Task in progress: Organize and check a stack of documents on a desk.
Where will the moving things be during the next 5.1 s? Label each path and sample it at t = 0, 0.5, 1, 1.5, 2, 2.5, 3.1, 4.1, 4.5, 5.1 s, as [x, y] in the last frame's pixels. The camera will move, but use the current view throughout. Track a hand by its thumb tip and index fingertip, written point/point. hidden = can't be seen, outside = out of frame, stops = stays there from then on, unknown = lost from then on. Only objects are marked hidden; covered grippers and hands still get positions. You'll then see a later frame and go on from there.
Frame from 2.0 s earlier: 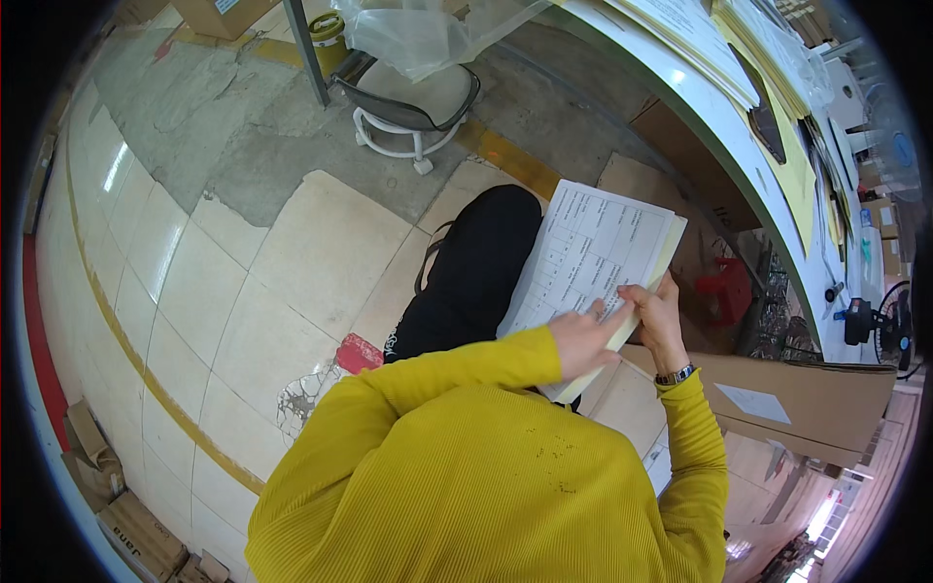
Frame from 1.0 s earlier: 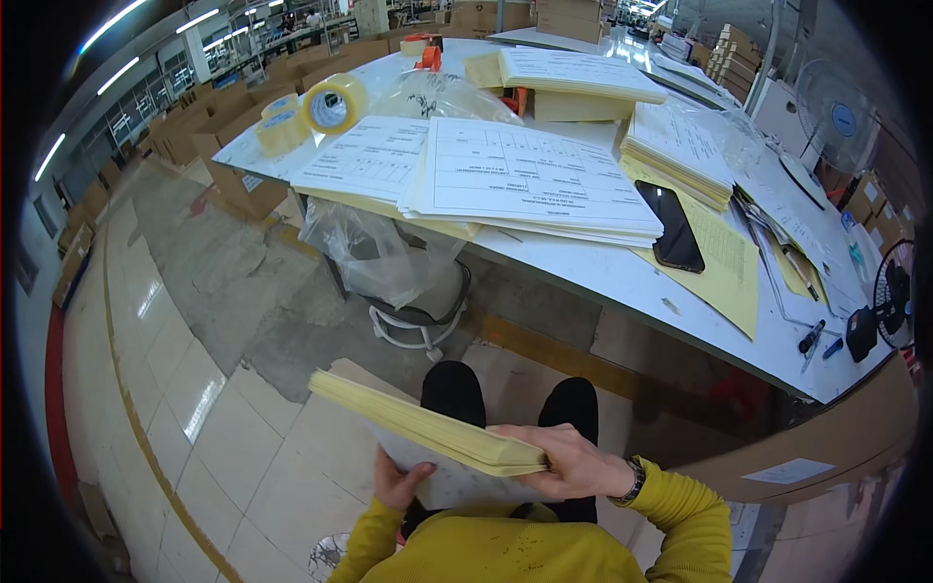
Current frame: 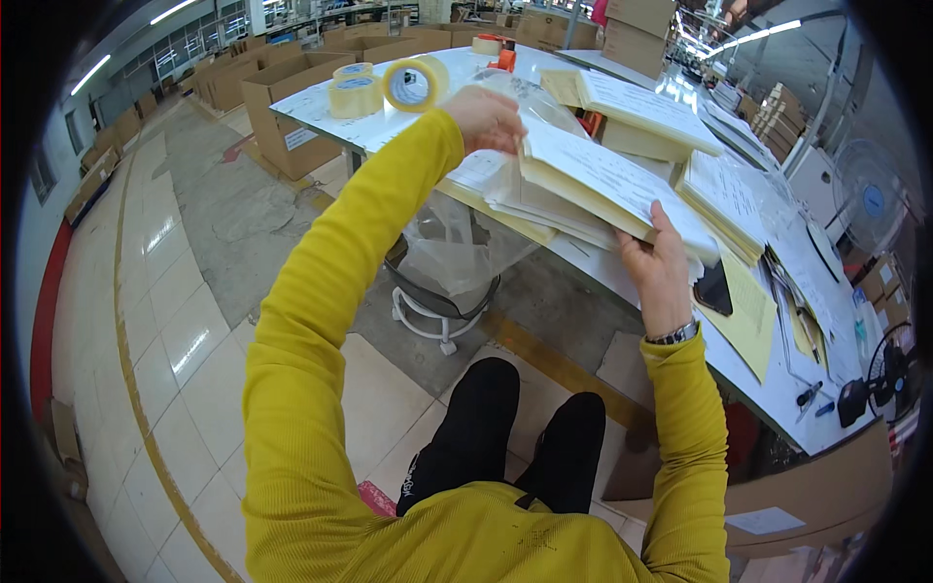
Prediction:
stack of printed label sheets with yellow backing: [612, 182] [598, 177] [629, 192] [597, 260] [654, 318] [736, 120] [701, 159] [653, 103] stops
loose stack of printed label sheets: [547, 208] [547, 208] [616, 225] hidden hidden hidden hidden hidden hidden hidden
left hand: [524, 128]/[520, 109] [528, 139]/[487, 125] [565, 151]/[530, 106] [482, 257]/[448, 213] [519, 298]/[533, 285] [605, 158]/[577, 99] [609, 213]/[588, 156] [622, 85]/[590, 71] [776, 175]/[779, 169] [787, 550]/[795, 546]
right hand: [655, 200]/[646, 196] [650, 203]/[627, 199] [648, 246]/[610, 256] [643, 287]/[634, 266] [700, 328]/[686, 293] [753, 176]/[769, 155] [700, 238]/[731, 214] [689, 118]/[694, 114] [727, 141]/[749, 129] [561, 139]/[568, 94]

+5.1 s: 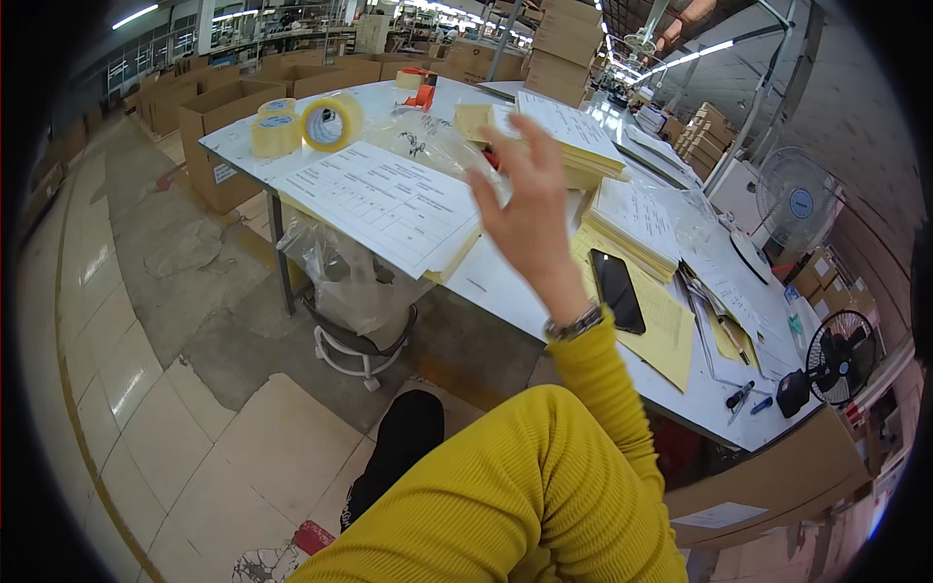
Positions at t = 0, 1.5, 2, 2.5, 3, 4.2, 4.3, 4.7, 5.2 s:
stack of printed forms with yellow backing: [382, 201] [448, 174] [453, 187] [449, 177] [453, 178] [446, 176] stops
left hand: [749, 549]/[757, 544] [407, 174]/[427, 140] [389, 181]/[399, 168] [389, 178]/[389, 159] [388, 175]/[387, 161] [398, 167]/[389, 157] stops
right hand: [478, 176]/[486, 133] [479, 204]/[484, 199] [455, 256]/[463, 229] [482, 191]/[491, 189] [447, 242]/[466, 245] [466, 197]/[482, 204] [465, 195]/[480, 202] [456, 210]/[478, 198] [438, 246]/[459, 248]

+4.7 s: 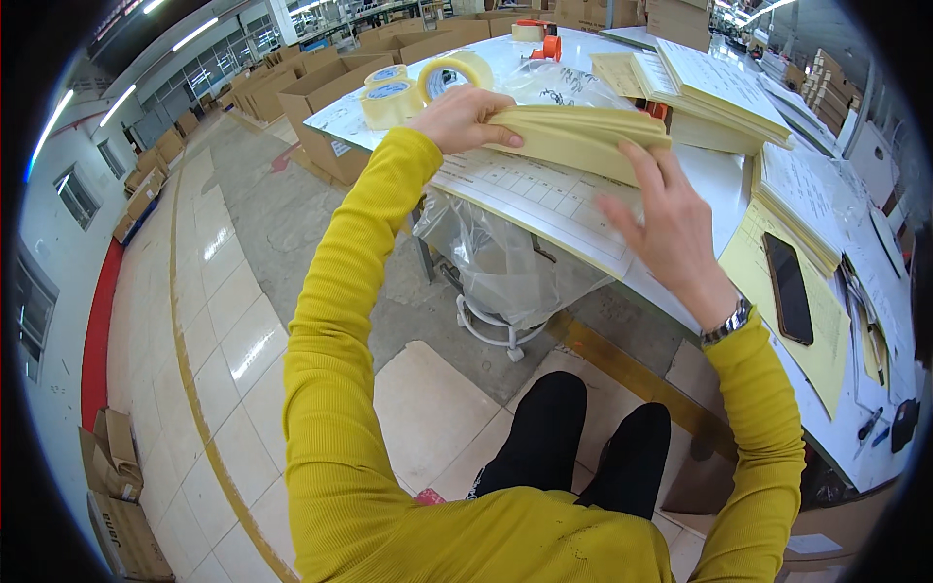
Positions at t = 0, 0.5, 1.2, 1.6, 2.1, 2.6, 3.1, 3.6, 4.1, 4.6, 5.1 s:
left hand: [521, 146]/[503, 125] [519, 141]/[506, 122] [521, 141]/[514, 125] [518, 144]/[510, 126] [520, 146]/[515, 126] [521, 142]/[514, 127] [518, 166]/[512, 140] [519, 144]/[507, 124] [519, 157]/[515, 134] [521, 137]/[546, 119] [514, 181]/[531, 160]
right hand: [607, 196]/[631, 179] [587, 238]/[609, 238] [614, 174]/[635, 194] [613, 178]/[630, 196] [591, 242]/[615, 229] [621, 169]/[636, 180] [620, 175]/[634, 180] [591, 259]/[601, 229] [617, 178]/[631, 185] [581, 258]/[588, 228] [593, 206]/[605, 210]

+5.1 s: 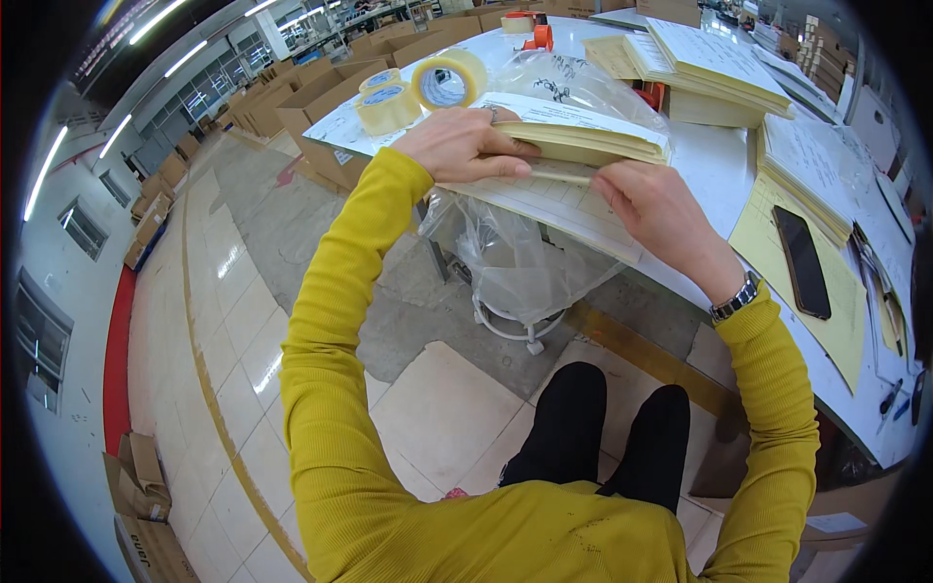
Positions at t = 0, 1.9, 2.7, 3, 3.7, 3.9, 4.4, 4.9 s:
left hand: [516, 175]/[531, 152] [509, 186]/[526, 150] [513, 178]/[526, 138] [516, 160]/[523, 135] [516, 141]/[519, 124] [518, 139]/[517, 121] [519, 138]/[517, 124] [523, 145]/[518, 133]
right hand: [597, 194]/[610, 197] [646, 245]/[642, 236] [644, 178]/[644, 173] [651, 158]/[654, 160] [648, 245]/[643, 234] [649, 251]/[642, 237] [663, 163]/[666, 156] [673, 150]/[679, 146]

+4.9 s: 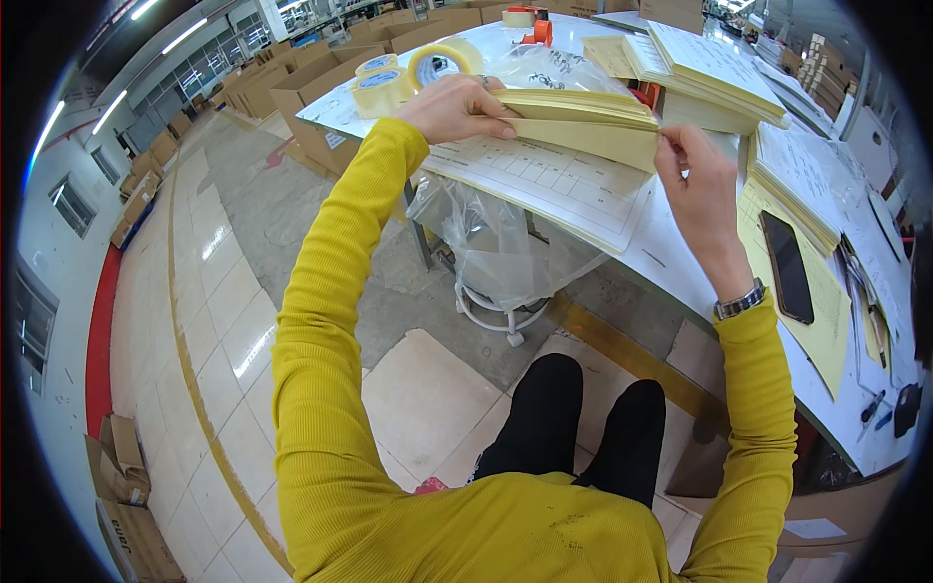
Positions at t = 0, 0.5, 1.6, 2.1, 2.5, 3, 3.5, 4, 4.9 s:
stack of printed forms with yellow backing: [569, 120] [570, 119] [566, 119] [568, 119] [568, 118] [568, 116] [564, 135] [582, 100] [566, 435]
left hand: [513, 135]/[510, 123] [512, 126]/[507, 114] [512, 131]/[511, 116] [512, 126]/[506, 114] [516, 125]/[498, 117] [516, 126]/[500, 116] [526, 156]/[515, 141] [504, 110]/[531, 109] [506, 465]/[507, 465]
right hand: [662, 147]/[668, 144] [630, 242]/[633, 222] [629, 212]/[635, 200] [654, 141]/[660, 146] [655, 144]/[660, 145] [633, 208]/[623, 196] [639, 186]/[647, 181] [690, 183]/[666, 181] [641, 439]/[625, 416]

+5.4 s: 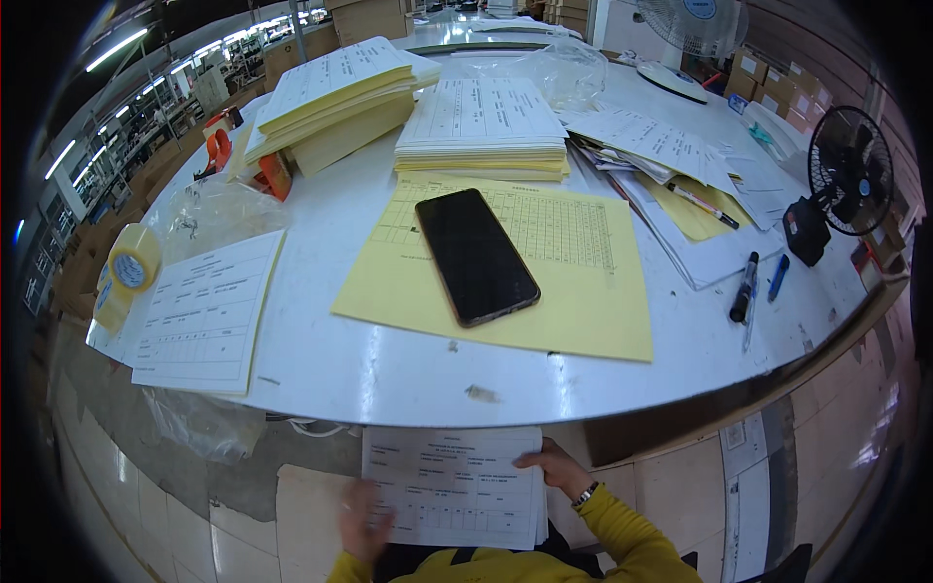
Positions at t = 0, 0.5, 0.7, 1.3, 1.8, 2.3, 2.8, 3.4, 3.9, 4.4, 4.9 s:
stack of printed forms with yellow backing: [452, 487] [448, 499] [418, 471] [437, 457] [430, 473] [476, 502] [474, 496] [474, 503] [456, 481] [458, 498] [433, 492]
left hand: [394, 521]/[384, 504] [365, 471]/[358, 458] [344, 477]/[326, 459] [327, 445]/[336, 430] [342, 417]/[361, 411] [420, 390]/[433, 388] [454, 440]/[428, 409] [471, 395]/[490, 392] [474, 489]/[428, 439] [450, 507]/[446, 480] [415, 498]/[404, 480]
right hand: [518, 466]/[507, 447] [505, 458]/[503, 437] [514, 464]/[508, 436] [500, 485]/[498, 470] [491, 551]/[493, 523] [490, 561]/[482, 498] [494, 526]/[486, 487] [490, 529]/[494, 484] [467, 525]/[471, 472] [457, 542]/[467, 477] [444, 529]/[450, 478]

